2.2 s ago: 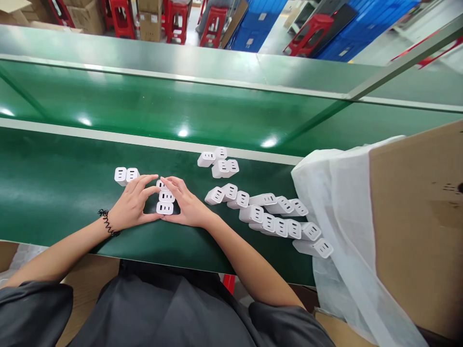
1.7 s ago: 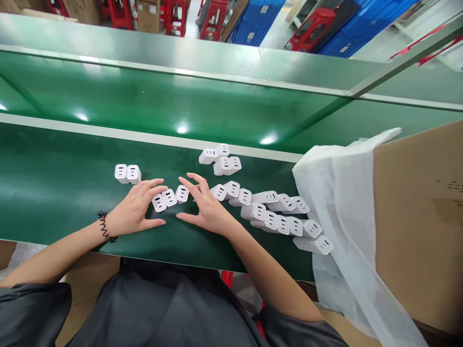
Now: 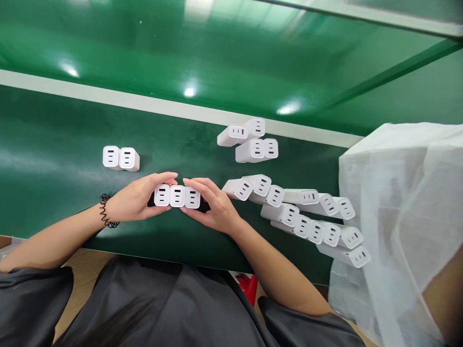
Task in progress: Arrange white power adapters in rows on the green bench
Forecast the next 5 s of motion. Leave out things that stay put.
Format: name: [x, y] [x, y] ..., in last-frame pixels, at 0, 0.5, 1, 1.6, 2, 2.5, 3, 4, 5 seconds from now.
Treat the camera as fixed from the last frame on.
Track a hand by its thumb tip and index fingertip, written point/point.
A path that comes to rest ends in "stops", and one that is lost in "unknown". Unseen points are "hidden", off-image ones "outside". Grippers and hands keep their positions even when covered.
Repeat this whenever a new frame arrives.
white power adapter: [111, 156] [111, 156] [111, 156] [118, 169] [123, 178] [131, 192] [107, 222] hidden hidden
white power adapter: [128, 158] [128, 158] [130, 165] [133, 173] [143, 179] [127, 181] [84, 216] hidden hidden
white power adapter: [162, 196] [162, 196] [155, 183] [155, 183] [157, 182] [128, 162] [66, 194] hidden hidden
white power adapter: [177, 196] [179, 194] [175, 179] stops
white power adapter: [192, 198] [193, 197] [189, 188] stops
left hand: [168, 207]/[177, 175] [173, 203]/[179, 178] [156, 195]/[151, 145] [142, 188]/[141, 154] [160, 198]/[158, 160] [108, 148]/[144, 160] [40, 186]/[111, 165] [33, 342]/[49, 326] [40, 334]/[56, 320]
right hand: [184, 207]/[183, 179] [183, 206]/[181, 180] [182, 200]/[179, 174] [181, 200]/[175, 177] [182, 200]/[175, 178] [185, 205]/[184, 185] [93, 217]/[69, 210] [72, 286]/[81, 283] [77, 283]/[71, 266]

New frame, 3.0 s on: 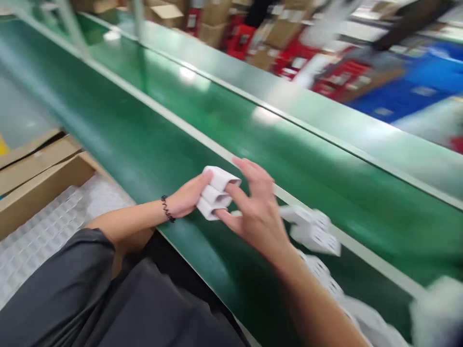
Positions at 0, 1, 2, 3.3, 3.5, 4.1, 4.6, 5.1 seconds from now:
white power adapter: [239, 215] [239, 215] [239, 215] [239, 215] [239, 215] [239, 215] [239, 215] [220, 210]
white power adapter: [250, 226] [250, 226] [250, 226] [250, 226] [250, 226] [250, 226] [252, 224] [230, 219]
left hand: [213, 168]/[228, 179] [50, 265]/[59, 264] [58, 263]/[66, 263] [88, 237]/[90, 227] [84, 233]/[89, 227] [87, 231]/[88, 223] [157, 194]/[160, 185] [215, 227]/[236, 198]
right hand: [216, 199]/[213, 187] [96, 244]/[99, 248] [97, 245]/[99, 229] [98, 245]/[103, 241] [95, 245]/[97, 240] [86, 230]/[83, 224] [237, 224]/[251, 199] [218, 218]/[224, 201]

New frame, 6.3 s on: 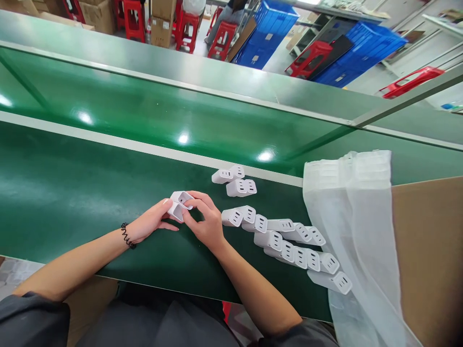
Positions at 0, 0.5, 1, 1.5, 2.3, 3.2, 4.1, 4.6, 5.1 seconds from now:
white power adapter: [176, 210] [169, 215] [81, 249] hidden hidden hidden hidden hidden hidden
white power adapter: [182, 199] [174, 206] [55, 253] hidden hidden hidden hidden hidden hidden
left hand: [172, 197]/[181, 205] [172, 223]/[182, 191] [64, 276]/[50, 237] [32, 303]/[13, 300] [33, 300]/[18, 298] [26, 311]/[11, 309] [21, 309]/[14, 297] [20, 308]/[14, 292] [126, 208]/[122, 187]

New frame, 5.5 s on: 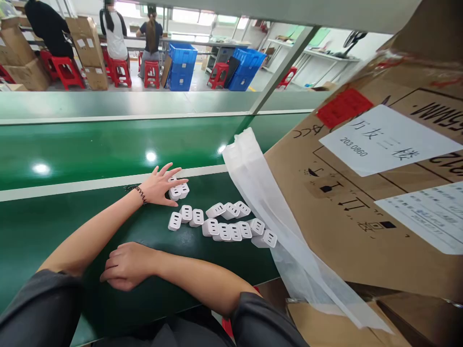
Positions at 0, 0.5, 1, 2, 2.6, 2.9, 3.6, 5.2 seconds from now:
white power adapter: [147, 200] [127, 213] [102, 230] [107, 244] [109, 245] [109, 245] [108, 246] hidden
white power adapter: [158, 191] [138, 204] [115, 219] [116, 218] [116, 218] [116, 218] [116, 218] hidden
white power adapter: [175, 193] [142, 209] [118, 235] [119, 235] [120, 247] [119, 245] [121, 244] hidden
white power adapter: [184, 190] [184, 190] [157, 205] [144, 236] [145, 233] [145, 235] [144, 235] hidden
left hand: [176, 205]/[185, 181] [149, 212]/[153, 198] [115, 250]/[117, 211] [99, 256]/[110, 225] [103, 256]/[114, 239] [104, 257]/[115, 240] [119, 253]/[121, 236] unknown
right hand: [107, 280]/[103, 279] [108, 275]/[105, 277] [146, 218]/[134, 201] [127, 245]/[121, 225] [123, 252]/[117, 242] [131, 245]/[117, 238] [136, 241]/[120, 222] unknown

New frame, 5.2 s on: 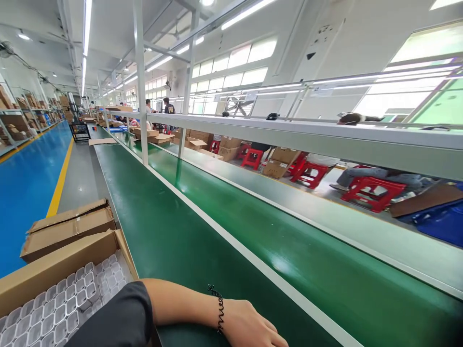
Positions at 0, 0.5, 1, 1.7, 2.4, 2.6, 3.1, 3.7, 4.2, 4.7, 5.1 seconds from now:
white power adapter: hidden hidden hidden outside outside outside outside [291, 335] outside stops
white power adapter: hidden hidden outside outside outside outside outside outside outside outside [141, 314]
white power adapter: hidden hidden outside outside outside outside outside outside outside outside [139, 343]

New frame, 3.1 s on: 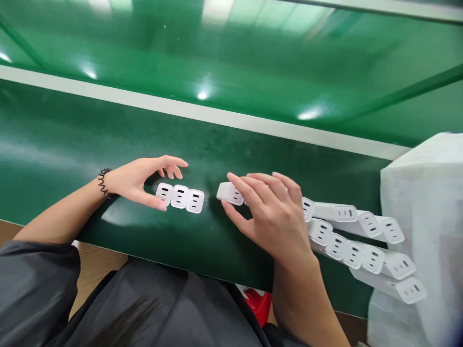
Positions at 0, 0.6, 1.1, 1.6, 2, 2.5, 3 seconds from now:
white power adapter: [164, 194] [173, 155] [229, 166] stops
white power adapter: [195, 200] [195, 200] [194, 202] [102, 254] [40, 272] [10, 298] hidden
white power adapter: [180, 197] [180, 197] [182, 205] [88, 279] [53, 286] [17, 314] hidden
left hand: [165, 209]/[187, 167] [177, 170]/[179, 150] [198, 224]/[208, 188] [80, 267]/[118, 228] [15, 284]/[48, 254] outside/[38, 270] [83, 261]/[96, 259]
right hand: [225, 199]/[226, 174] [229, 197]/[227, 179] [233, 195]/[231, 180] [161, 252]/[136, 250] [55, 277]/[47, 280] [18, 296]/[19, 298] [42, 268]/[52, 263]

